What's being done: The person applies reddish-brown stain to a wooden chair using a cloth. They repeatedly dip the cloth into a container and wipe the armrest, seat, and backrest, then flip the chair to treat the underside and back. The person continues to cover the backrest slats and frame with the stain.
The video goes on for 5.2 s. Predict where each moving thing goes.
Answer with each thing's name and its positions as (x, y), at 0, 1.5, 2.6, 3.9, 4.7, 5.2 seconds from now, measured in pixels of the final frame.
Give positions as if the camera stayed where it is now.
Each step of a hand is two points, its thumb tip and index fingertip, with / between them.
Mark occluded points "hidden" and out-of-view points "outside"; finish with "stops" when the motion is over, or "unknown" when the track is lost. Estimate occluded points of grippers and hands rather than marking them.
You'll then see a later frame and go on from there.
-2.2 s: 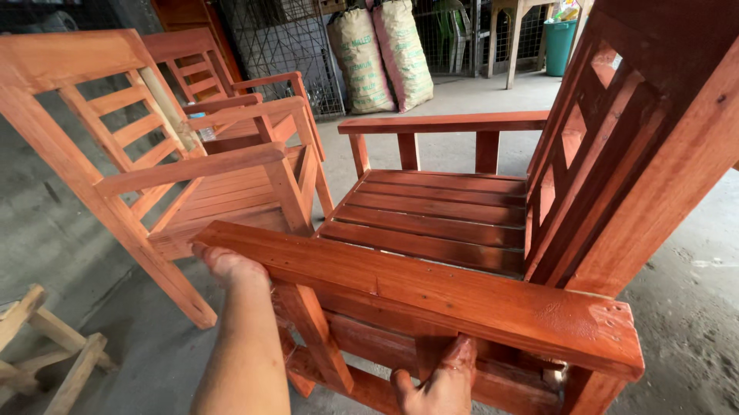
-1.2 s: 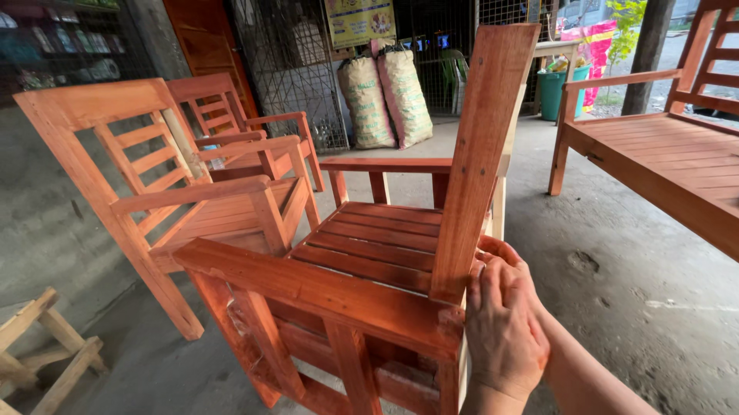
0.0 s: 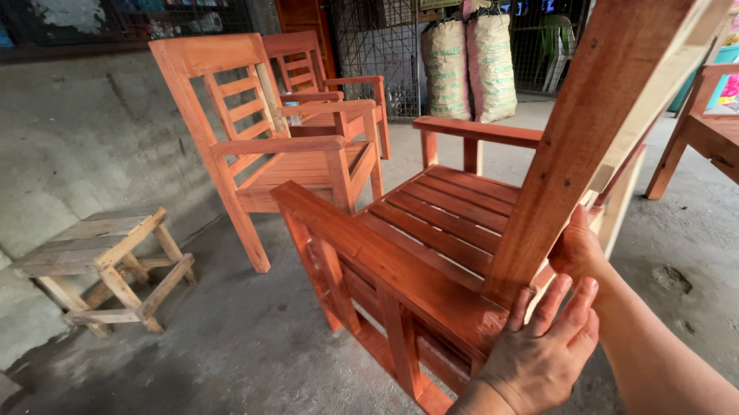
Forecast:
partly stained wooden armchair: (468, 242) (543, 257) (521, 311) stops
left hand: (584, 345)/(588, 320) (387, 278)/(394, 241) outside outside outside outside
right hand: (579, 186)/(544, 189) (497, 267)/(494, 274) outside outside outside outside

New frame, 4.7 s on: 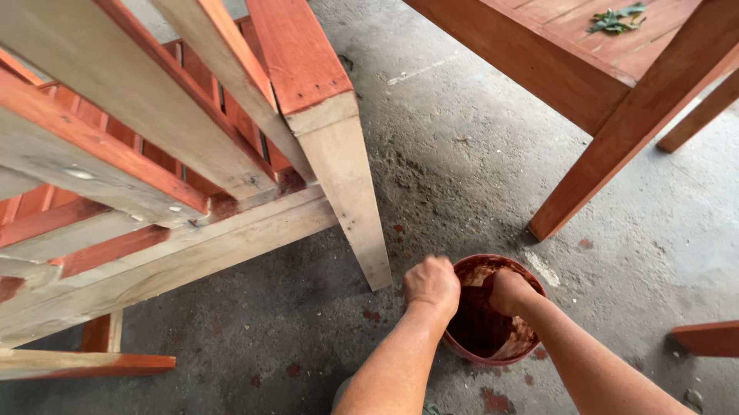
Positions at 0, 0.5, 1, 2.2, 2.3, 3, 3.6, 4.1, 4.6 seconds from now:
reddish-brown stain-soaked cloth: (485, 300) (494, 275) (526, 247) (504, 296) (507, 296) (504, 289) (502, 284) (499, 291) (504, 285)
left hand: (442, 260)/(444, 268) (505, 310)/(484, 250) (470, 300)/(470, 270) (492, 250)/(483, 244) (492, 250)/(486, 240) (485, 250)/(488, 263) (494, 256)/(500, 266) (493, 266)/(511, 276) (501, 279)/(481, 267)
right hand: (480, 305)/(487, 296) (491, 262)/(488, 253) (542, 214)/(537, 211) (502, 260)/(483, 265) (506, 260)/(485, 269) (500, 260)/(499, 261) (499, 265)/(500, 271) (496, 274)/(497, 271) (502, 258)/(485, 261)

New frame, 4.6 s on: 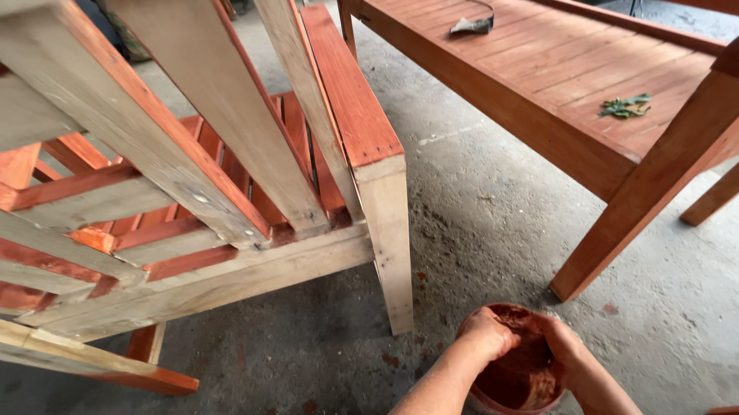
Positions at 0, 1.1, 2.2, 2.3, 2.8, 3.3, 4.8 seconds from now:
reddish-brown stain-soaked cloth: (525, 340) (416, 257) (221, 273) (218, 268) (218, 273) outside outside
left hand: (523, 332)/(502, 319) (396, 198)/(386, 189) (138, 241)/(168, 230) (127, 234)/(163, 222) (196, 256)/(135, 247) outside outside
right hand: (524, 312)/(507, 314) (434, 208)/(415, 204) (261, 248)/(262, 262) (253, 243)/(236, 259) (240, 234)/(227, 243) (244, 233)/(241, 244) unknown

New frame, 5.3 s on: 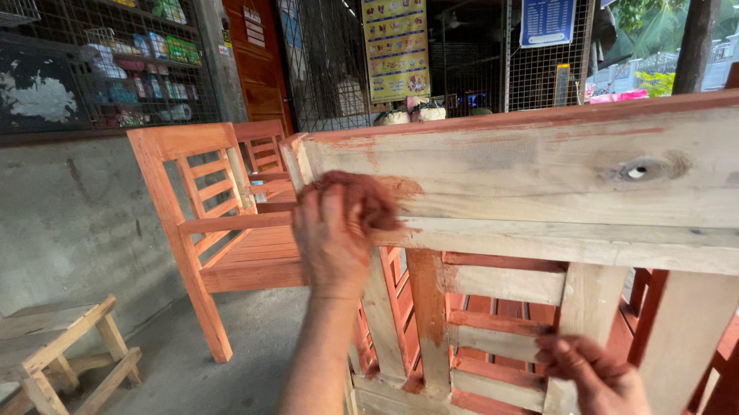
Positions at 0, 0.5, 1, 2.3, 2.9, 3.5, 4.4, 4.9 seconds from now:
reddish-brown stain-soaked cloth: (358, 202) (534, 217) (388, 211) (597, 215) (556, 214) (580, 221) (716, 224) (534, 234)
left hand: (359, 194)/(351, 184) (574, 223)/(558, 221) (408, 204)/(393, 189) (617, 238)/(612, 215) (553, 233)/(558, 193) (594, 248)/(599, 212) outside (530, 254)/(554, 222)
right hand: (559, 345)/(544, 341) (573, 322)/(577, 318) (574, 324)/(569, 311) outside outside outside outside outside

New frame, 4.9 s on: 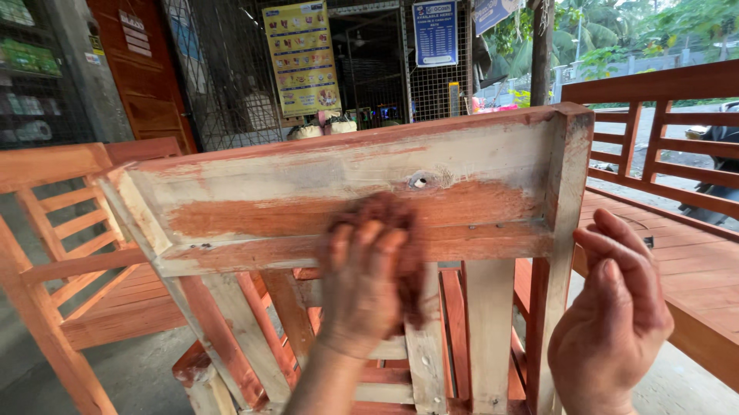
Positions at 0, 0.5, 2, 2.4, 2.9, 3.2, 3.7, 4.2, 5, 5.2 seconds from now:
reddish-brown stain-soaked cloth: (383, 242) (216, 230) (634, 295) outside outside outside outside outside outside outside
left hand: (384, 260)/(396, 230) (234, 243)/(219, 223) (641, 336)/(601, 267) outside outside outside outside outside outside outside
right hand: (607, 266)/(583, 243) (485, 254)/(469, 236) (658, 351)/(637, 289) outside outside outside outside outside outside outside

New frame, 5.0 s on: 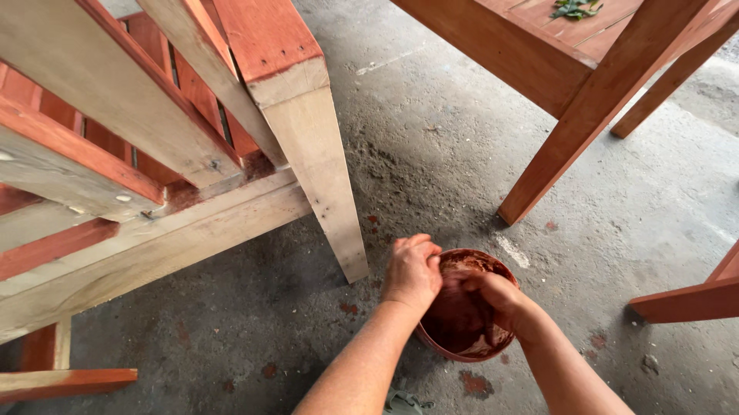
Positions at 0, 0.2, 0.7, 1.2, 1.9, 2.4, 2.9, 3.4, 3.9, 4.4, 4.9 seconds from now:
reddish-brown stain-soaked cloth: (462, 302) (478, 290) (483, 278) (489, 266) (477, 272) (474, 265) (482, 263) (480, 266) (429, 242) (282, 252) (125, 285)
left hand: (437, 258)/(440, 255) (461, 246)/(457, 263) (469, 233)/(461, 241) (463, 242)/(469, 258) (453, 251)/(460, 261) (488, 246)/(473, 258) (462, 243)/(470, 258) (453, 239)/(462, 257) (416, 237)/(407, 203) (259, 193)/(257, 201) (74, 253)/(72, 234)
right hand: (463, 285)/(449, 282) (498, 256)/(475, 259) (485, 252)/(476, 250) (482, 252)/(477, 263) (481, 256)/(472, 260) (497, 241)/(479, 240) (485, 240)/(478, 252) (475, 242)/(468, 254) (426, 264)/(423, 237) (293, 258)/(289, 208) (138, 239)/(145, 225)

